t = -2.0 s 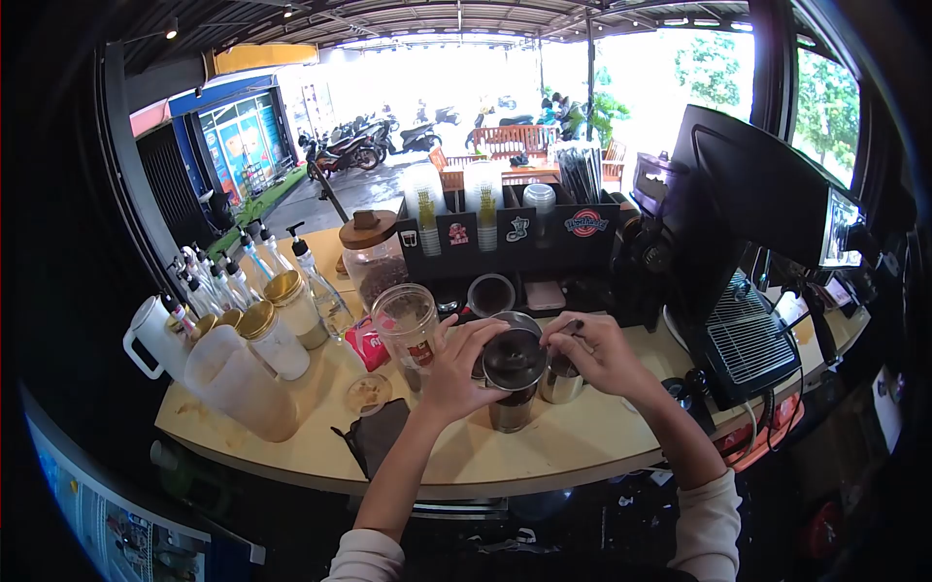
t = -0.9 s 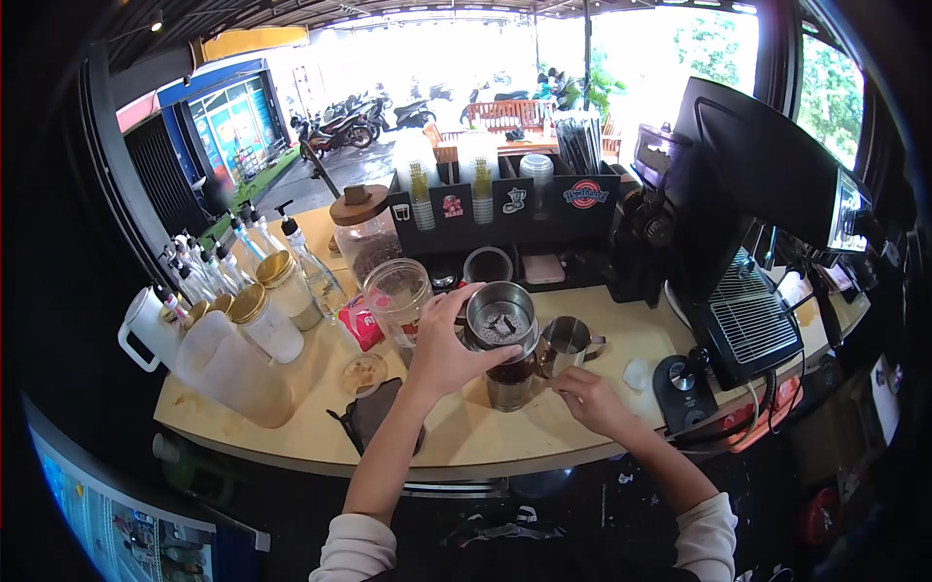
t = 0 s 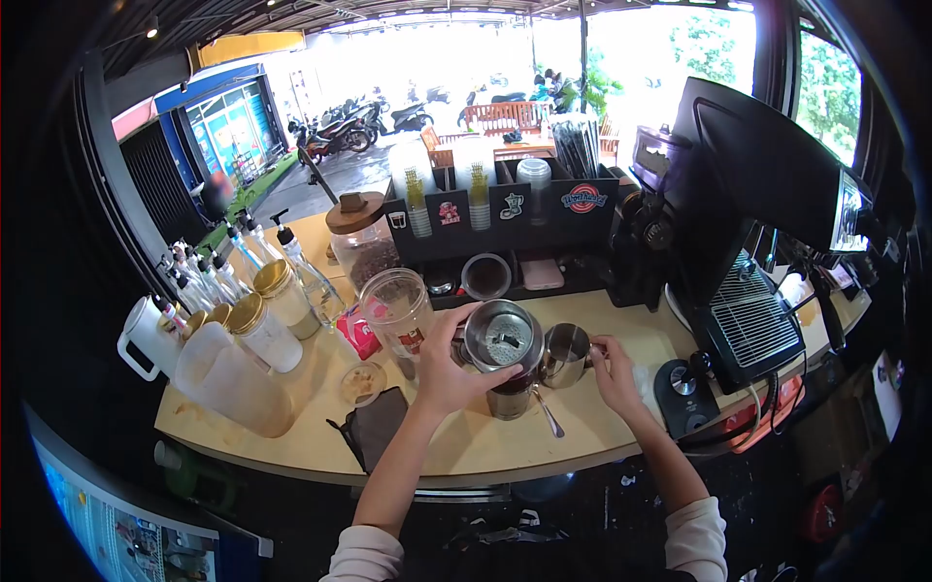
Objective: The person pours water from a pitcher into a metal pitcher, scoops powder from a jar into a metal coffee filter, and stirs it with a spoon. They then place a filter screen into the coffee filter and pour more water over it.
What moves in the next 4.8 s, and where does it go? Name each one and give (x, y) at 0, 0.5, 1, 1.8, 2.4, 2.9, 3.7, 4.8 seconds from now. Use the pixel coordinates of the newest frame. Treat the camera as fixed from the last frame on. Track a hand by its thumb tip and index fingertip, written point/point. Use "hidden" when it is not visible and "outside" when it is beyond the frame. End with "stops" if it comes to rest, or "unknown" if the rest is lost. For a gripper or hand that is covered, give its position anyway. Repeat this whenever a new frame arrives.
small steel pitcher: (565, 355) (571, 346) (568, 294) (549, 288) (545, 291) (556, 292) (547, 297) (587, 335)
right hand: (592, 349)/(594, 345) (600, 336)/(601, 347) (603, 271)/(613, 282) (574, 267)/(597, 274) (567, 271)/(591, 276) (576, 269)/(602, 276) (569, 273)/(597, 278) (613, 313)/(627, 324)

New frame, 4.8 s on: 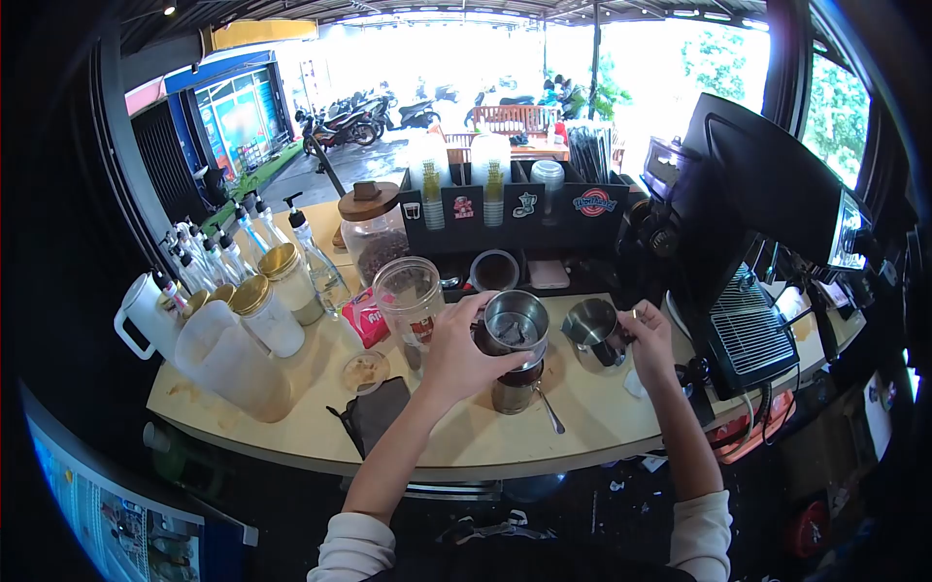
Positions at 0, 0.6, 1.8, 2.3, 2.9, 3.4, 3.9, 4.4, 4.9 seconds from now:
metal coffee filter: (514, 326) (512, 340) stops
small steel pitcher: (596, 332) (582, 357) stops
clear powder jar with red label: (412, 310) (412, 310) (413, 314) (423, 335) (425, 335) (424, 335) (424, 336) (418, 329) (422, 327)
white plastic spoon: hidden hidden hidden hidden hidden hidden hidden (404, 342) (430, 303)
left hand: (524, 356)/(495, 297) (526, 370)/(498, 311) (443, 359)/(390, 313) (432, 377)/(395, 319) (432, 377)/(395, 320) unknown
right hand: (620, 313)/(633, 324) (612, 343)/(618, 354) (421, 308)/(411, 297) (422, 362)/(419, 349) (431, 358)/(422, 341) (426, 363)/(417, 349) (430, 346)/(419, 344) (433, 337)/(425, 333) (454, 318)/(452, 304)

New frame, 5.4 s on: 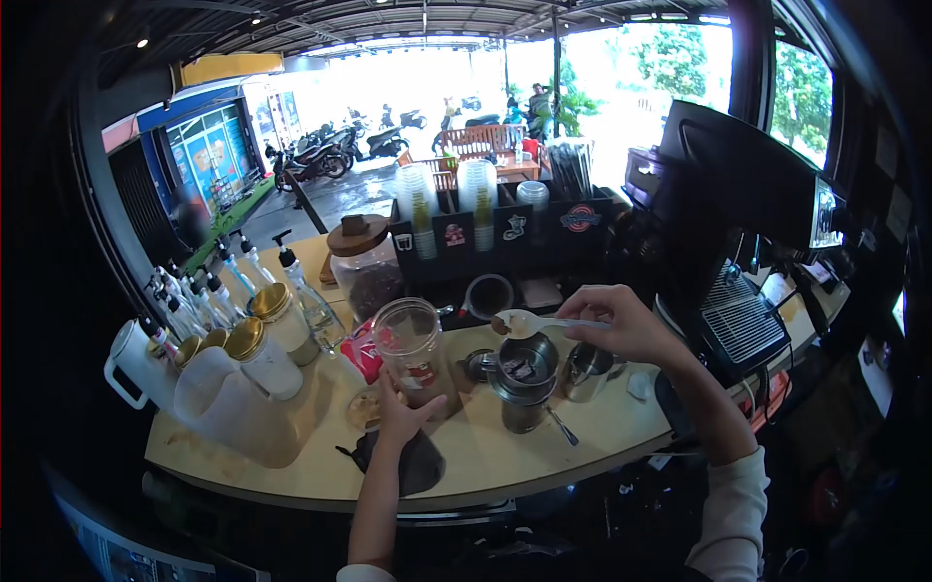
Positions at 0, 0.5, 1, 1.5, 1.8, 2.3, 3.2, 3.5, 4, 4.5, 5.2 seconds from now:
white plastic spoon: (542, 323) (583, 342) (573, 334) (573, 335) (578, 343) (581, 340) (557, 367) (557, 358) (431, 364) hidden hidden
left hand: (444, 398)/(398, 358) (442, 398)/(399, 363) (442, 398)/(397, 362) (442, 398)/(400, 364) (442, 397)/(399, 364) (442, 399)/(398, 364) (442, 398)/(397, 364) (444, 400)/(400, 363) (449, 408)/(406, 366) (441, 398)/(393, 357) (536, 392)/(484, 332)
right hand: (569, 335)/(561, 317) (609, 355)/(601, 341) (598, 347)/(588, 332) (595, 349)/(586, 333) (604, 360)/(597, 343) (602, 356)/(595, 339) (586, 382)/(573, 368) (588, 376)/(569, 359) (464, 350)/(448, 341) (590, 341)/(589, 322) (616, 351)/(611, 359)

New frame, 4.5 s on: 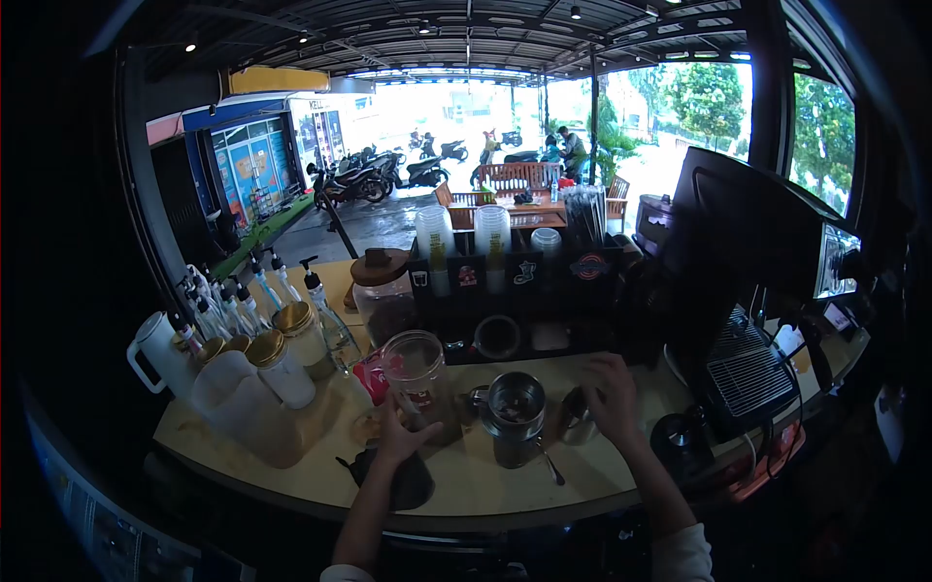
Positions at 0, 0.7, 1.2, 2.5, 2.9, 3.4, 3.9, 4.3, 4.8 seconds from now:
small steel pitcher: (578, 416) (589, 413) (592, 415) (584, 377) (556, 365) (538, 358) stops
left hand: (438, 426)/(398, 383) (523, 430)/(480, 369) (530, 438)/(483, 380) (524, 443)/(507, 399) stops
right hand: (580, 387)/(580, 369) (611, 398)/(607, 405) (609, 400)/(605, 412) (614, 348)/(627, 360) (586, 342)/(606, 347) (572, 339)/(595, 342) (567, 341)/(593, 341) (569, 340)/(595, 340) (575, 336)/(601, 337)

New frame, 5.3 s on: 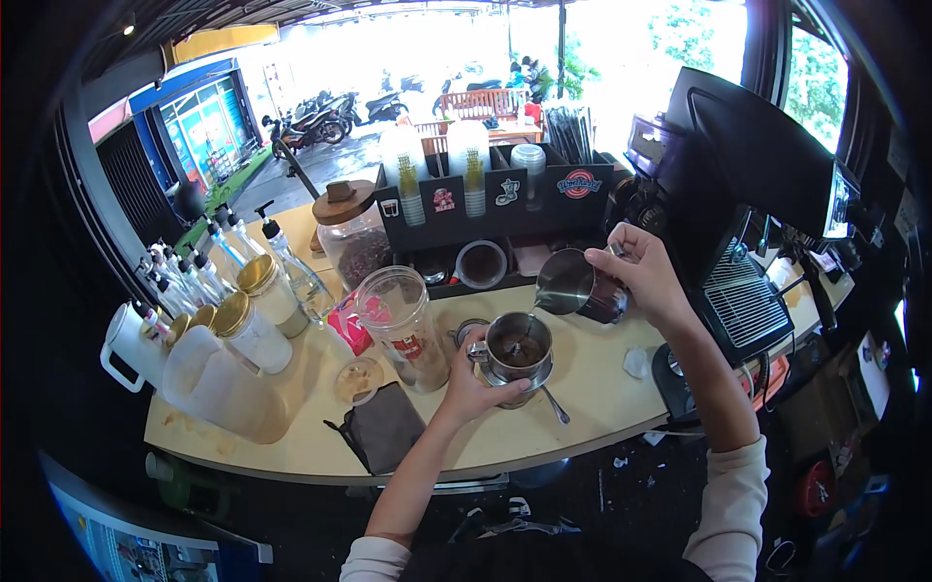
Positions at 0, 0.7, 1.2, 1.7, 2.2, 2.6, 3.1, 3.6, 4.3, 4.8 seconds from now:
metal spoon: (555, 403) (555, 403) (558, 400) (559, 373) (550, 323) (516, 330) (527, 335) (519, 347) (532, 339) (538, 337)
small steel pitcher: (580, 287) (578, 322) (575, 315) stops
right hand: (586, 253)/(613, 259) (601, 301)/(610, 315) (554, 380)/(561, 380) (571, 382)/(577, 380) (575, 329)/(571, 317) (536, 321)/(537, 314) (543, 341)/(549, 331) (531, 361)/(535, 346) (553, 350)/(551, 337) (555, 342)/(554, 334)

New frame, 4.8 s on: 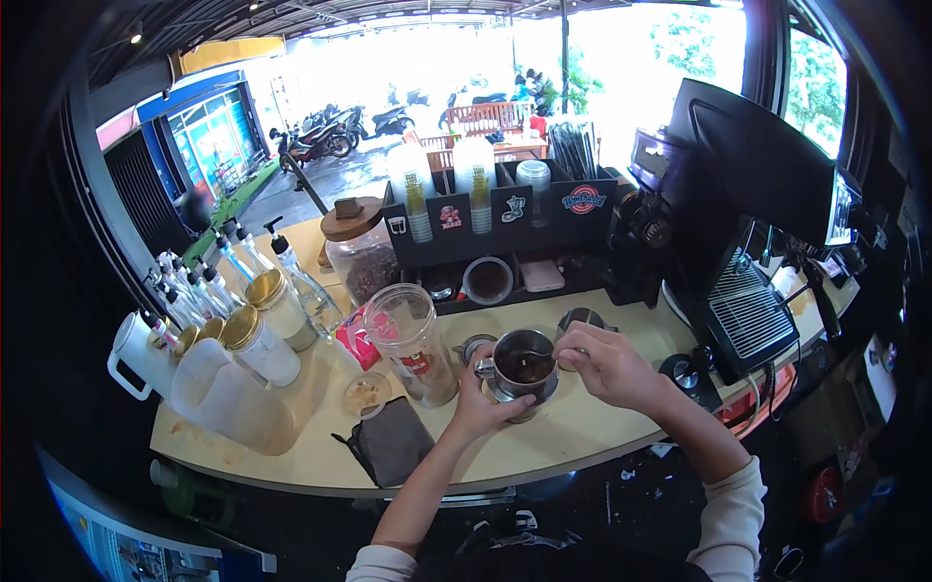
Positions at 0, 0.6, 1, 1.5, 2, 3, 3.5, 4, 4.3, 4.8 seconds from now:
left hand: (531, 400)/(508, 350) (530, 401)/(507, 351) (530, 401)/(506, 350) (530, 400)/(506, 349) (531, 400)/(508, 350) (531, 401)/(503, 347) (537, 407)/(490, 370) (557, 384)/(487, 350) (548, 382)/(479, 334) (553, 403)/(490, 329)
right hand: (560, 358)/(558, 350) (553, 372)/(554, 359) (563, 363)/(560, 353) (565, 355)/(559, 353) (563, 351)/(555, 350) (554, 357)/(554, 349) (558, 357)/(556, 354) (560, 385)/(563, 372) (565, 372)/(564, 359) (564, 354)/(555, 351)

